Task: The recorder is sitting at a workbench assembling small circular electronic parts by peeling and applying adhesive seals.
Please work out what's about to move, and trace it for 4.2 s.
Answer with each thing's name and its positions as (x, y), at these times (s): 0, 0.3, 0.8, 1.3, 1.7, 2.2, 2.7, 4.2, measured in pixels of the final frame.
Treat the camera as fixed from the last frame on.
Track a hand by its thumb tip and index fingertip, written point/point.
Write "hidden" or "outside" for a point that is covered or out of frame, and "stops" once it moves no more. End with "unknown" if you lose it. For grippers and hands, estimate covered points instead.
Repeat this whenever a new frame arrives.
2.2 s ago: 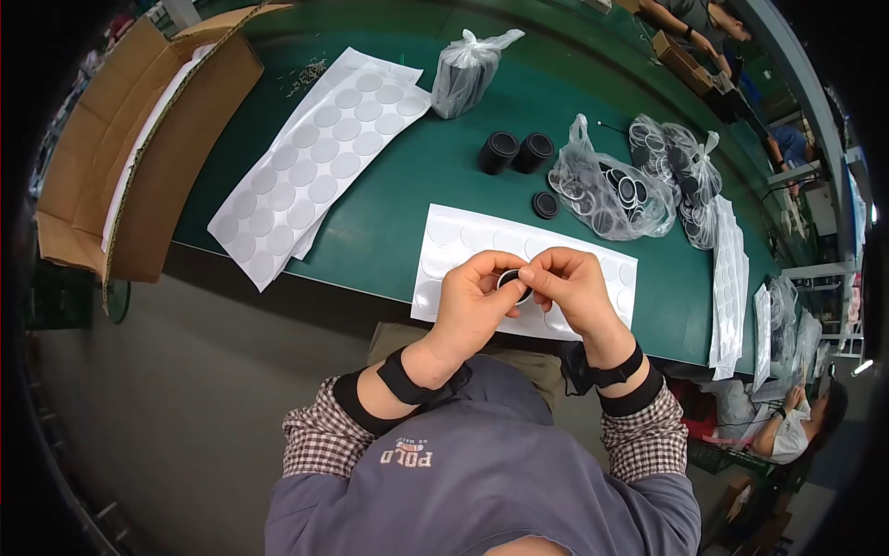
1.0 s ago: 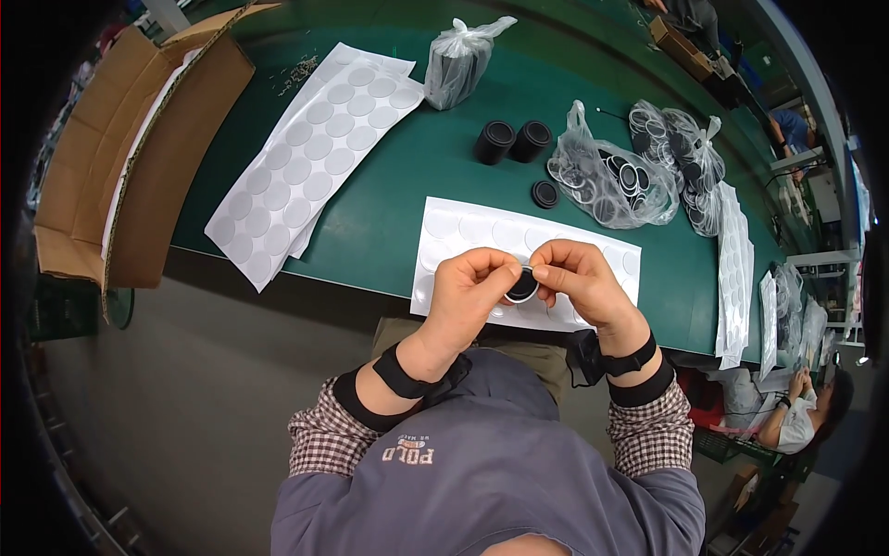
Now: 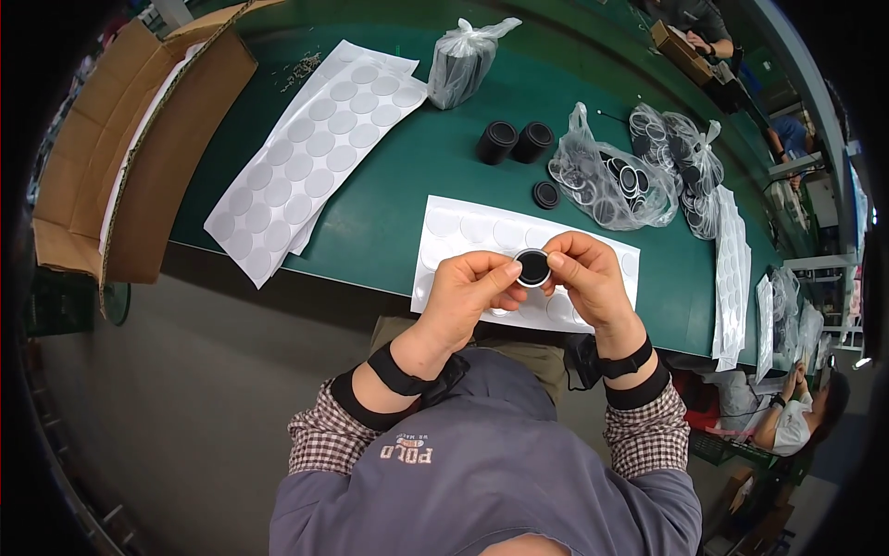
black round speaker diaphragm: (532, 268) (530, 265) (530, 257) (529, 255) (530, 258) (531, 255) (567, 236) hidden
white adhesive ring: (532, 268) (530, 265) (530, 257) (529, 255) (530, 258) (531, 255) (567, 236) hidden
left hand: (511, 264)/(519, 272) (508, 267)/(519, 270) (512, 263)/(519, 256) (520, 271)/(518, 252) (525, 279)/(522, 250) (534, 278)/(528, 237) (563, 255)/(558, 226) (539, 233)/(510, 190)
right hand: (554, 256)/(546, 256) (550, 257)/(546, 250) (549, 264)/(543, 242) (536, 272)/(536, 239) (539, 277)/(536, 242) (546, 267)/(540, 241) (581, 245)/(574, 223) (548, 205)/(555, 194)

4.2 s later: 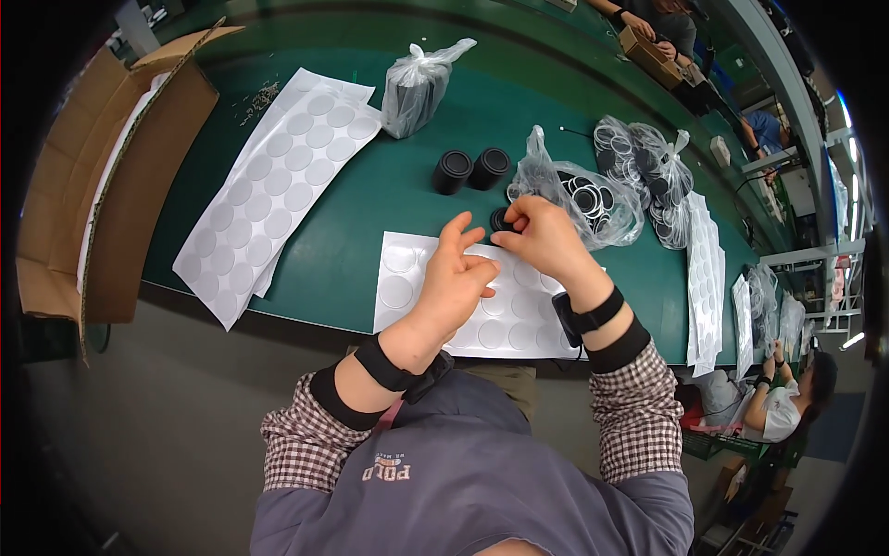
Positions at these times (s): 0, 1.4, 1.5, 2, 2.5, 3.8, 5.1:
black round speaker diaphragm: (504, 220) (501, 267) (497, 269) (488, 272) (479, 274) (484, 301) (484, 365)
left hand: (496, 263)/(467, 218) (485, 257)/(495, 246) (484, 257)/(494, 248) unknown
right hand: (506, 231)/(514, 218) (591, 197)/(601, 186) (576, 200)/(586, 186) (576, 207)/(581, 189) (572, 229)/(575, 214) (517, 322)/(518, 316) (514, 329)/(519, 325)

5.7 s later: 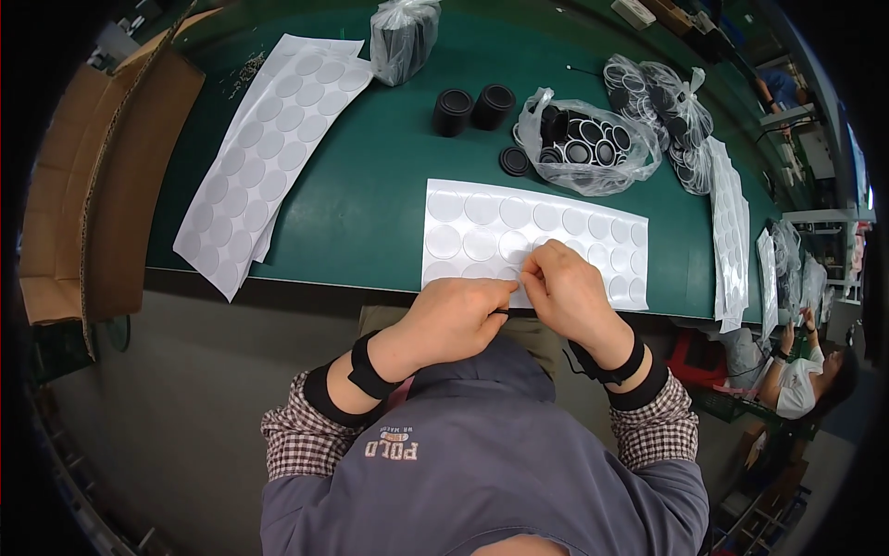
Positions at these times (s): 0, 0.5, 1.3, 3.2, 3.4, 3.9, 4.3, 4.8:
black round speaker diaphragm: (499, 313) (487, 300) (506, 258) (497, 264) (497, 266) stops
white adhesive ring: hidden (508, 274) (521, 274) (497, 266) stops
left hand: (499, 316)/(504, 307) (492, 307)/(493, 296) (495, 248)/(506, 249) (485, 249)/(501, 250) unknown
right hand: (534, 275)/(539, 271) (530, 280)/(536, 275) (546, 264)/(544, 266) (519, 249)/(519, 257) (519, 251)/(518, 257) (518, 262)/(516, 264) (523, 261)/(518, 263) (508, 252)/(508, 261)

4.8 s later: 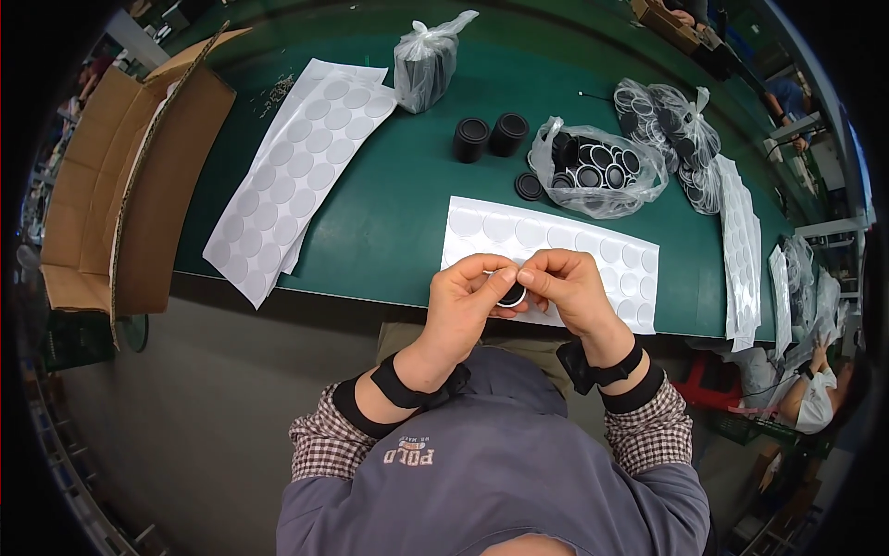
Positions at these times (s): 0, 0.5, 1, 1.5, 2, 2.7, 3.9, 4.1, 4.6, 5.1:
black round speaker diaphragm: (510, 291) (516, 287) (517, 288) (519, 290) (524, 281) (524, 275) (520, 259) (517, 260) (591, 171) (587, 166)
white adhesive ring: (510, 291) (516, 287) (516, 288) (518, 290) (523, 281) (523, 275) (520, 259) (517, 260) (591, 171) hidden
left hand: (509, 270)/(519, 271) (505, 270)/(512, 270) (506, 267)/(513, 271) (511, 270)/(515, 273) (503, 270)/(510, 277) (501, 275)/(513, 282) (513, 276)/(504, 247) (512, 282)/(503, 241) (524, 272)/(501, 212) (530, 281)/(509, 225)
right hand: (521, 272)/(521, 280) (523, 265)/(524, 275) (528, 267)/(526, 277) (531, 270)/(528, 279) (542, 266)/(533, 269) (543, 268)/(537, 256) (524, 276)/(520, 240) (528, 279)/(519, 246) (602, 189)/(601, 169) (540, 196)/(530, 169)

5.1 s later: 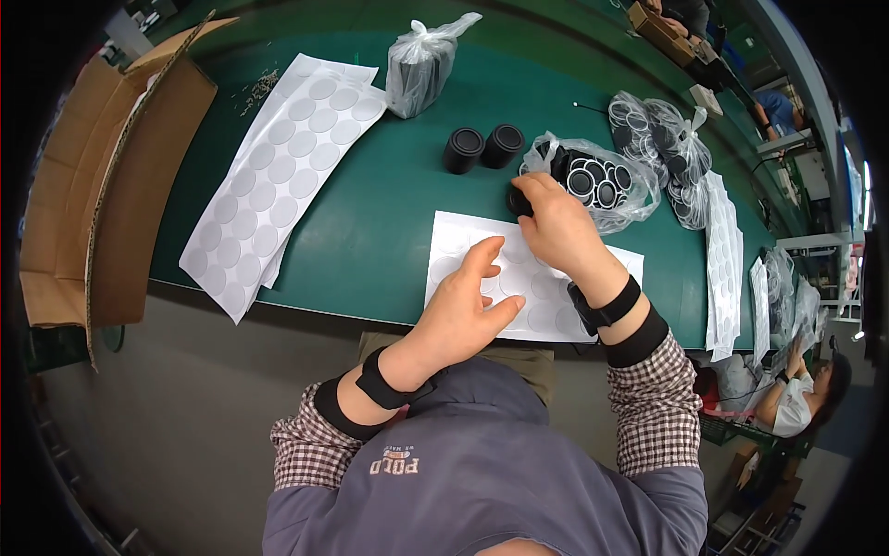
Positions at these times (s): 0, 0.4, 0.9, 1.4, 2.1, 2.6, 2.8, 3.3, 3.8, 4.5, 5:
black round speaker diaphragm: (520, 200) (513, 205) (511, 206) (510, 204) (488, 248) (500, 296) (503, 324) (498, 329) (498, 328) (497, 329) (494, 312)
left hand: (519, 300)/(499, 242) (510, 300)/(498, 259) (503, 301)/(498, 270) (508, 304)/(507, 276) (487, 255)/(495, 257) (488, 299)/(489, 300) (492, 320)/(492, 315) (491, 330)/(489, 325) (490, 330)/(488, 325) (490, 333)/(489, 324) (489, 313)/(485, 307)
right hand: (530, 211)/(522, 183) (524, 218)/(517, 191) (526, 208)/(522, 194) (528, 206)/(522, 200) (522, 255)/(513, 252) (529, 293)/(531, 281) (528, 281)/(530, 268) (520, 276)/(524, 272) (522, 275)/(526, 274) (523, 283)/(529, 279) (541, 286)/(545, 285)

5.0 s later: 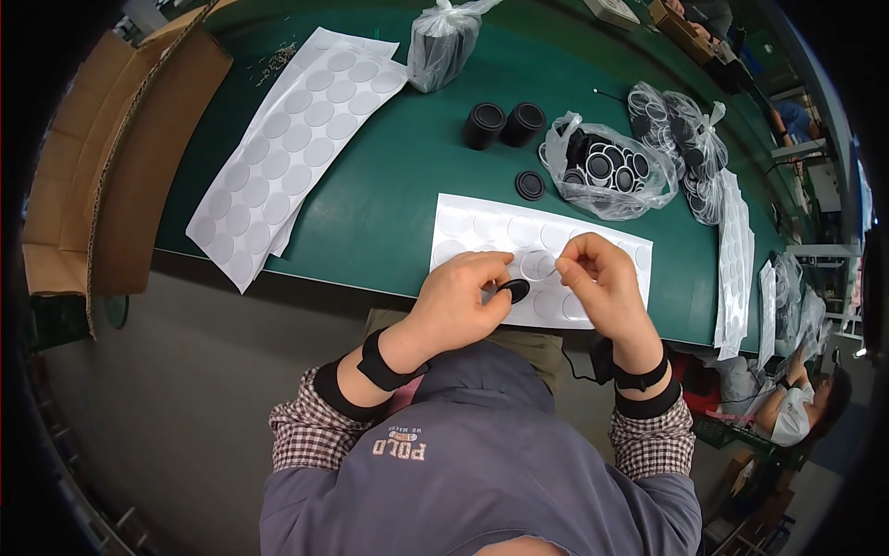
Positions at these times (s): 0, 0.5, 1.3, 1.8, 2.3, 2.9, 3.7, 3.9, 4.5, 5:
black round speaker diaphragm: (511, 291) (519, 269) (517, 266) (514, 266) (512, 266) (507, 267) (504, 270) stops
white adhesive ring: (538, 265) (523, 278) (517, 267) (514, 268) (512, 267) (507, 267) (504, 270) stops
left hand: (506, 292)/(502, 286) (516, 273)/(524, 260) (497, 247)/(519, 254) (502, 253)/(517, 256) (501, 256)/(516, 254) (505, 260)/(513, 253) (495, 255)/(508, 255) (496, 257)/(507, 253) (499, 259)/(509, 254) (504, 265)/(509, 262)
right hand: (559, 267)/(563, 266) (548, 265)/(547, 273) (541, 257)/(541, 262) (538, 257)/(537, 261) (534, 255)/(535, 262) unknown

